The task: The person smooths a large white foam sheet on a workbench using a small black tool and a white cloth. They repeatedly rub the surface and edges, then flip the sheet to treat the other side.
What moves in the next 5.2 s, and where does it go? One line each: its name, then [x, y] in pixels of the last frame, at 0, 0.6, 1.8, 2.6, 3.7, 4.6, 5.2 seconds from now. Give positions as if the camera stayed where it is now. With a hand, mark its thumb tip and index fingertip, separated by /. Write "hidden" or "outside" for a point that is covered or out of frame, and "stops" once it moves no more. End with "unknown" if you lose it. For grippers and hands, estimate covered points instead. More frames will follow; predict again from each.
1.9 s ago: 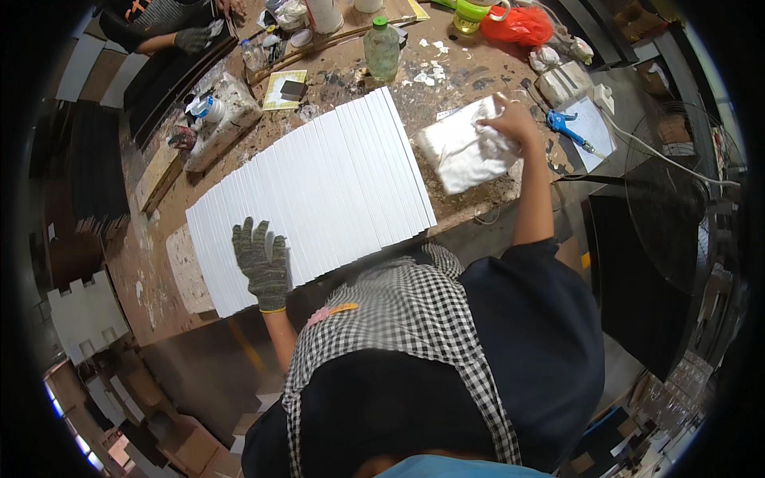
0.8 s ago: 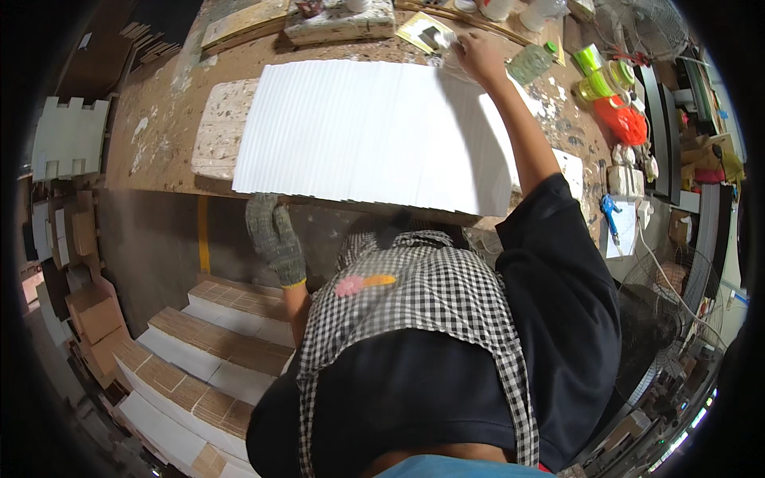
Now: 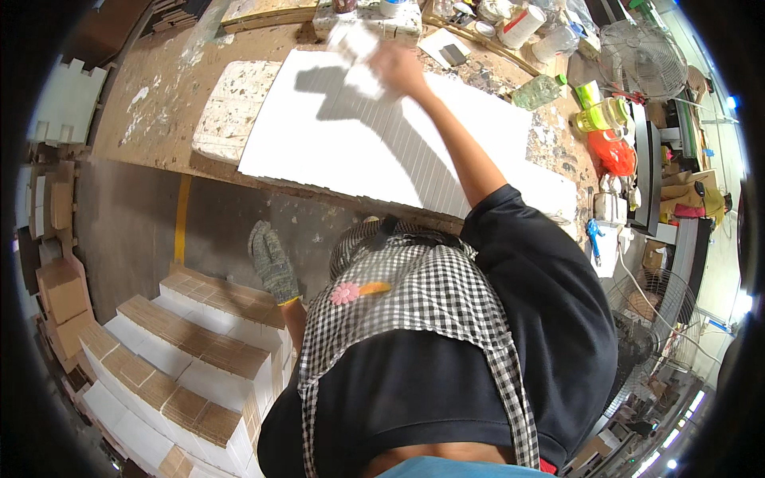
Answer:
white cloth: [360, 57] [373, 213] [401, 162] [400, 160] [390, 173] [380, 176] [375, 176]
small black scraper blade: hidden hidden [523, 161] [538, 133] [529, 115] stops
left hand: [272, 235]/[264, 224] [354, 194]/[355, 190] [405, 159]/[388, 145] [412, 158]/[394, 142] [395, 169]/[380, 155] [380, 173]/[364, 160] [383, 172]/[372, 165]
right hand: [371, 67]/[373, 55] [506, 142]/[501, 130] [529, 169]/[528, 162] [541, 128]/[534, 120] [527, 119]/[523, 108] stops

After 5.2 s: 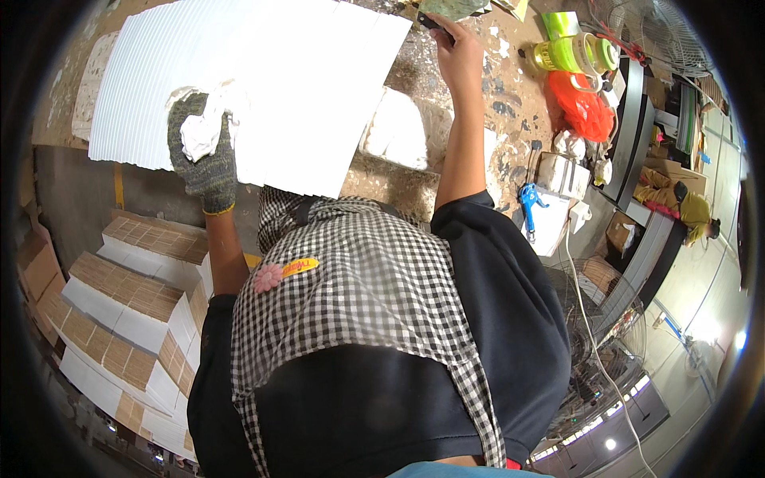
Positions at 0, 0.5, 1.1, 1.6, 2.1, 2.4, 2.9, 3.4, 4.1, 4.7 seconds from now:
white cloth: [206, 127] [204, 127] [202, 125] [203, 125] [203, 123] [202, 121] [204, 121] [204, 117] [205, 115] [208, 110]
small black scraper blade: [435, 26] [421, 40] [416, 49] [413, 52] [410, 58] [409, 66] [408, 68] [408, 66] [399, 88] [391, 107]
left hand: [213, 121]/[204, 113] [209, 117]/[207, 115] [215, 116]/[210, 110] [214, 110]/[202, 103] [216, 113]/[206, 111] [214, 114]/[201, 110] [215, 110]/[203, 107] [218, 110]/[204, 105] [221, 109]/[202, 97] [221, 104]/[200, 95]
right hand: [432, 33]/[427, 16] [418, 46]/[417, 28] [413, 55]/[410, 37] [412, 58]/[409, 41] [410, 64]/[405, 47] [409, 71]/[405, 53] [407, 75]/[403, 57] [405, 76]/[402, 58] [398, 93]/[393, 74] [390, 115]/[384, 95]

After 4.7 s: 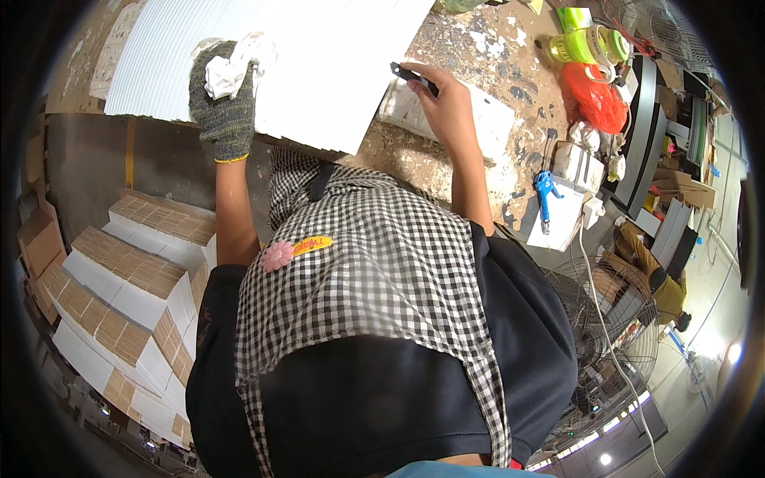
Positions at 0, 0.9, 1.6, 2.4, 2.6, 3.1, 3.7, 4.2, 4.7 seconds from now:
small black scraper blade: [412, 78] [407, 80] [396, 102] [381, 108] [376, 106] [369, 121] [369, 122] [359, 135] [361, 134]
right hand: [411, 84]/[407, 66] [406, 89]/[403, 70] [397, 112]/[391, 92] [388, 117]/[377, 96] [386, 120]/[375, 98] [380, 129]/[368, 109] [378, 136]/[369, 116] [373, 144]/[363, 124] [371, 150]/[359, 130]

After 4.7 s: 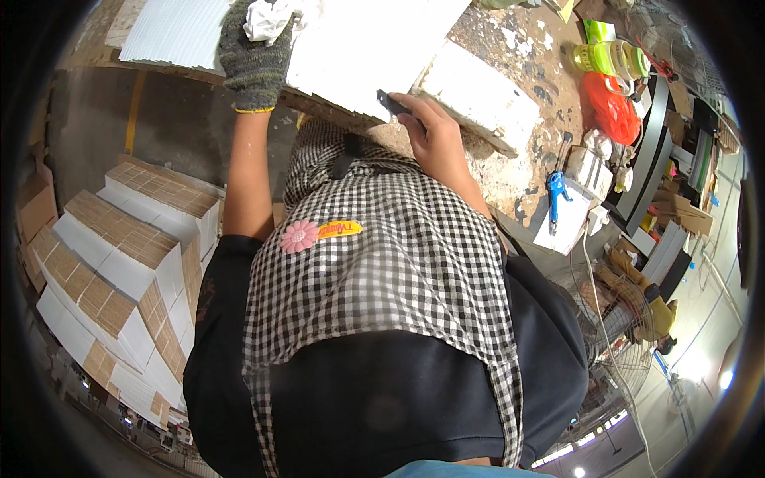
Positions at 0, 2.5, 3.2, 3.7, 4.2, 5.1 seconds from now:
small black scraper blade: [393, 105] [398, 95] [416, 60] [400, 83] [379, 118] [374, 115]
right hand: [401, 123]/[392, 101] [409, 102]/[402, 83] [424, 75]/[419, 53] [406, 103]/[400, 79] [389, 131]/[383, 108] [380, 125]/[375, 104]

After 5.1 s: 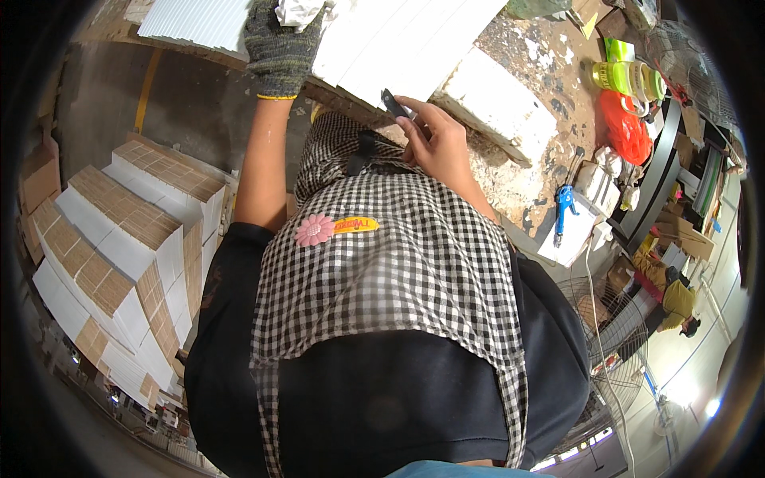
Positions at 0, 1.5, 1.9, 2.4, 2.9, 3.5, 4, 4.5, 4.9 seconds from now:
white cloth: [301, 12] [296, 19] [296, 20] [296, 21] [294, 15] [282, 19] [275, 27] [274, 17] [272, 17]
small black scraper blade: [397, 108] [389, 107] [388, 108] [384, 115] [374, 131] outside outside outside outside
left hand: [323, 9]/outside [324, 13]/outside [323, 14]/outside [323, 16]/outside [314, 13]/outside [300, 15]/outside [286, 22]/[273, 11] [287, 11]/[273, 2] [291, 11]/outside
right hand: [402, 118]/[398, 97] [393, 121]/[396, 97] [391, 124]/[392, 100] [390, 130]/[389, 104] [385, 140]/[380, 114] [519, 9]/outside [512, 5]/outside outside outside

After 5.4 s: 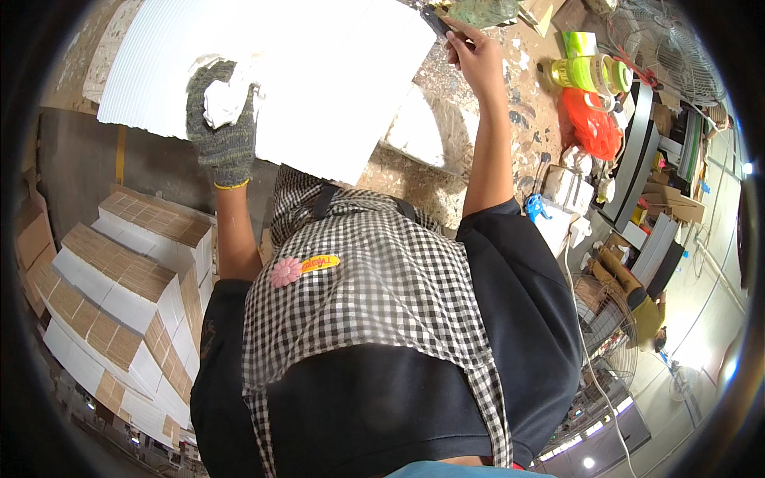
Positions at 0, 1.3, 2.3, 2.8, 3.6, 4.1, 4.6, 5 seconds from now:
small black scraper blade: [438, 22] [412, 39] [405, 10] [403, 13] [399, 19] [394, 24] [400, 15] [403, 14]
right hand: [447, 39]/[441, 22] [429, 50]/[424, 42] [419, 21]/[424, 21] [417, 23]/[419, 21] [416, 30]/[415, 24] [409, 29]/[408, 21] [418, 26]/[418, 21] [420, 27]/[420, 21]

